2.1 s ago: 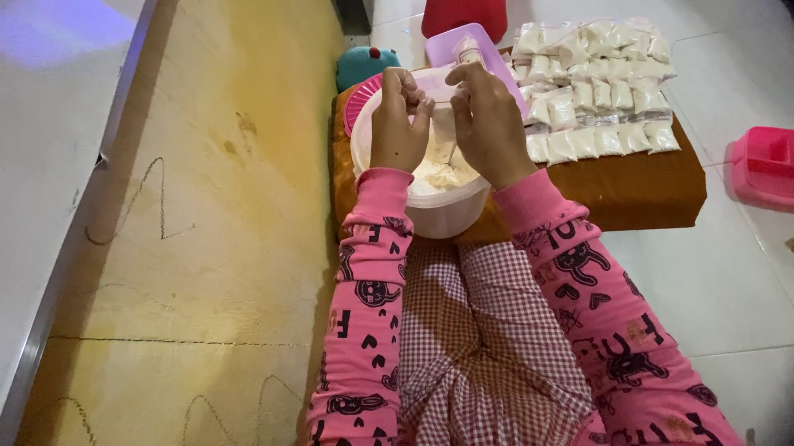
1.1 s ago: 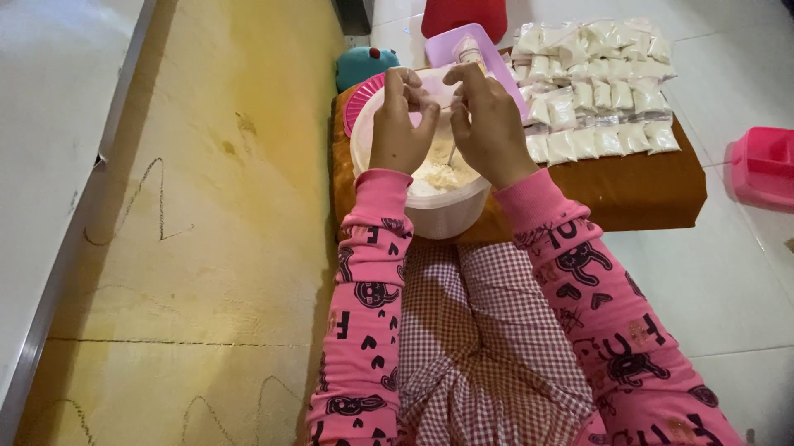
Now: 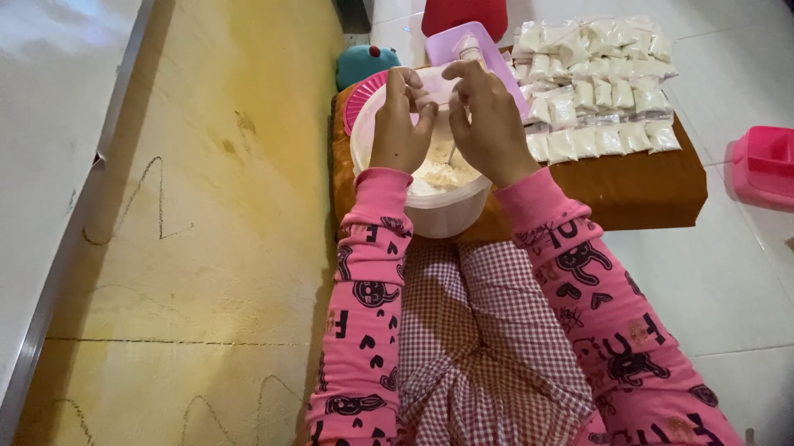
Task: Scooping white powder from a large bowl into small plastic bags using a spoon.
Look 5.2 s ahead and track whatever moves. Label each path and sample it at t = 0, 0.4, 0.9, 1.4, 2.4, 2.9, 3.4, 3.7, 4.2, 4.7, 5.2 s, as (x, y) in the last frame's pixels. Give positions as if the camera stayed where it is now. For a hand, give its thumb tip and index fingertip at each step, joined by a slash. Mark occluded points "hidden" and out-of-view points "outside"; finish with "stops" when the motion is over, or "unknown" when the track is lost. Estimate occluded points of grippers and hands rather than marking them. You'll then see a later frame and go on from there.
small clear bag filled with white powder: (440, 119) (439, 119) (437, 118) (417, 105) (435, 118) (430, 115) (425, 111) (429, 114) (441, 118) stops
left hand: (432, 109)/(419, 84) (435, 112)/(421, 91) (427, 101)/(409, 87) (403, 89)/(386, 82) (426, 101)/(411, 84) (415, 95)/(397, 87) (409, 93)/(392, 89) (414, 94)/(397, 89) (439, 112)/(420, 91) (436, 109)/(419, 86) (430, 105)/(417, 88)
right hand: (458, 101)/(448, 75) (453, 106)/(440, 87) (459, 99)/(451, 83) (465, 89)/(457, 65) (455, 104)/(442, 81) (458, 98)/(449, 78) (468, 93)/(462, 59) (459, 96)/(452, 67) (463, 93)/(457, 76) stops

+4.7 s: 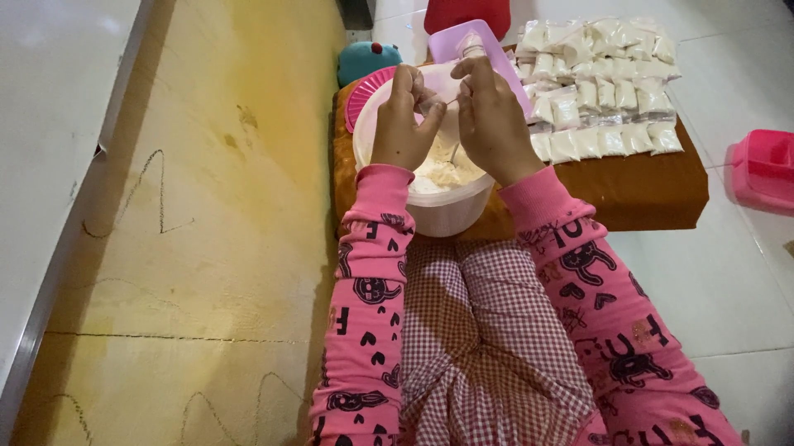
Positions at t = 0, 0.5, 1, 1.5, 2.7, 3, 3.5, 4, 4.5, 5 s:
small clear bag filled with white powder: (447, 118) (444, 118) (444, 117) (443, 120) (442, 119) (437, 115) (443, 94) (442, 114) (426, 111) (441, 119)
left hand: (440, 108)/(424, 85) (434, 104)/(422, 87) (437, 100)/(422, 85) (437, 103)/(422, 88) (435, 99)/(417, 85) (423, 91)/(407, 87) (450, 110)/(425, 69) (436, 104)/(421, 81) (417, 95)/(400, 80) (436, 104)/(420, 85)

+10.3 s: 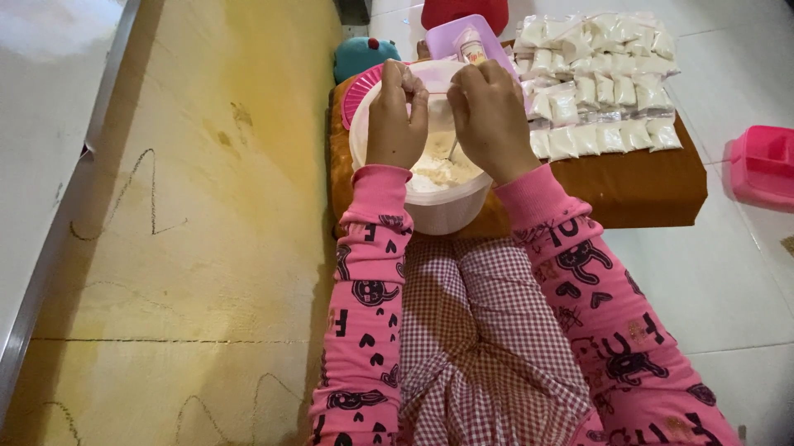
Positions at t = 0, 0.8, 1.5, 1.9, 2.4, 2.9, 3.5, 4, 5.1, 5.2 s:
small clear bag filled with white powder: (438, 113) (603, 149) (536, 137) (519, 134) stops
right hand: (456, 90)/(459, 86) (624, 134)/(621, 138) (548, 125)/(548, 120) (521, 130)/(531, 112) (511, 147)/(515, 137) (501, 164)/(517, 138) (514, 161)/(541, 125) (542, 154)/(571, 129) (579, 150)/(614, 131) (580, 150)/(612, 131)

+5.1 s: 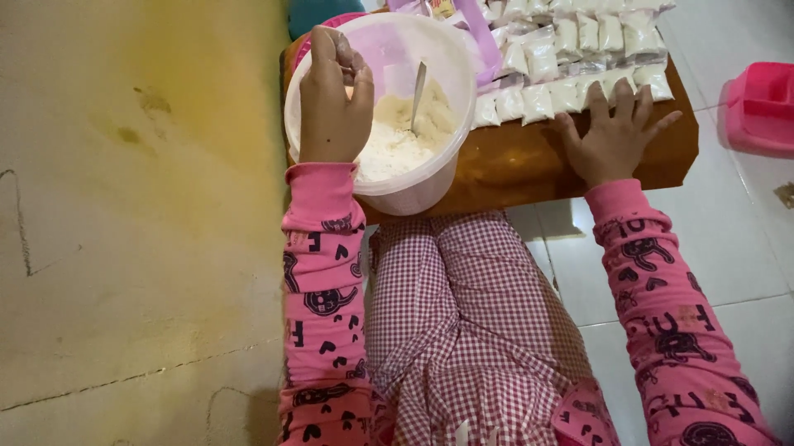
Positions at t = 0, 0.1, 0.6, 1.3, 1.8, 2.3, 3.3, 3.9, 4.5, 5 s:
small empty clear zip bag: hidden hidden hidden hidden hidden hidden (458, 21) outside (362, 54) (370, 62)
left hand: (362, 70)/(349, 60) (361, 68)/(348, 59) (362, 69)/(349, 60) (359, 71)/(348, 61) (353, 67)/(342, 51) (358, 73)/(343, 52) (365, 73)/(346, 46) (375, 55)/(357, 37) (360, 70)/(345, 40) (376, 71)/(383, 73)
right hand: (557, 112)/(594, 87) (558, 112)/(593, 87) (558, 111)/(593, 86) (608, 95)/(659, 68) (518, 47)/(523, 32) (446, 49)/(455, 50) (475, 12)/(473, 18) outside (379, 82)/(382, 80) (392, 76)/(393, 66)

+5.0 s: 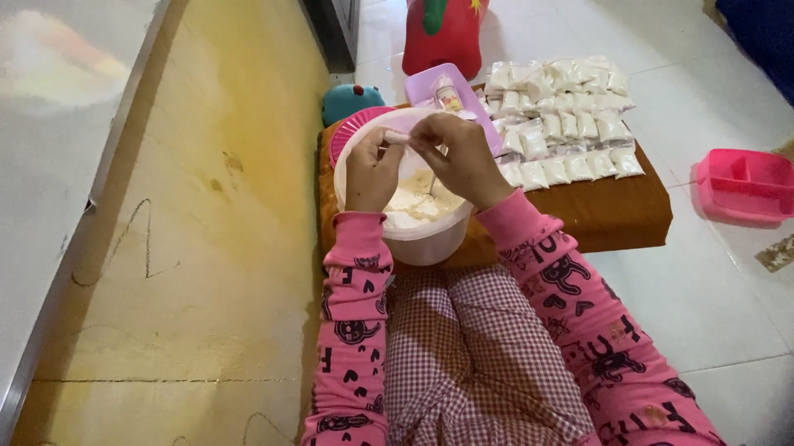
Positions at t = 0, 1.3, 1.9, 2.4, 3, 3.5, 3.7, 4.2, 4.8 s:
small empty clear zip bag: (398, 134) (406, 124) (406, 126) (408, 131) (406, 140) (418, 130) (420, 129) (418, 131) (412, 137)
left hand: (402, 141)/(407, 142) (389, 130)/(392, 132) (387, 130)/(391, 133) (399, 137)/(401, 143) (397, 137)/(400, 141) (400, 136)/(403, 137) (393, 133)/(395, 130) (431, 155)/(407, 111) (428, 150)/(406, 130)
right hand: (414, 144)/(415, 137) (424, 133)/(424, 127) (426, 138)/(424, 128) (424, 142)/(423, 133) (415, 157)/(414, 153) (433, 120)/(435, 139) (441, 110)/(436, 137) (418, 133)/(422, 163) (416, 136)/(422, 161)

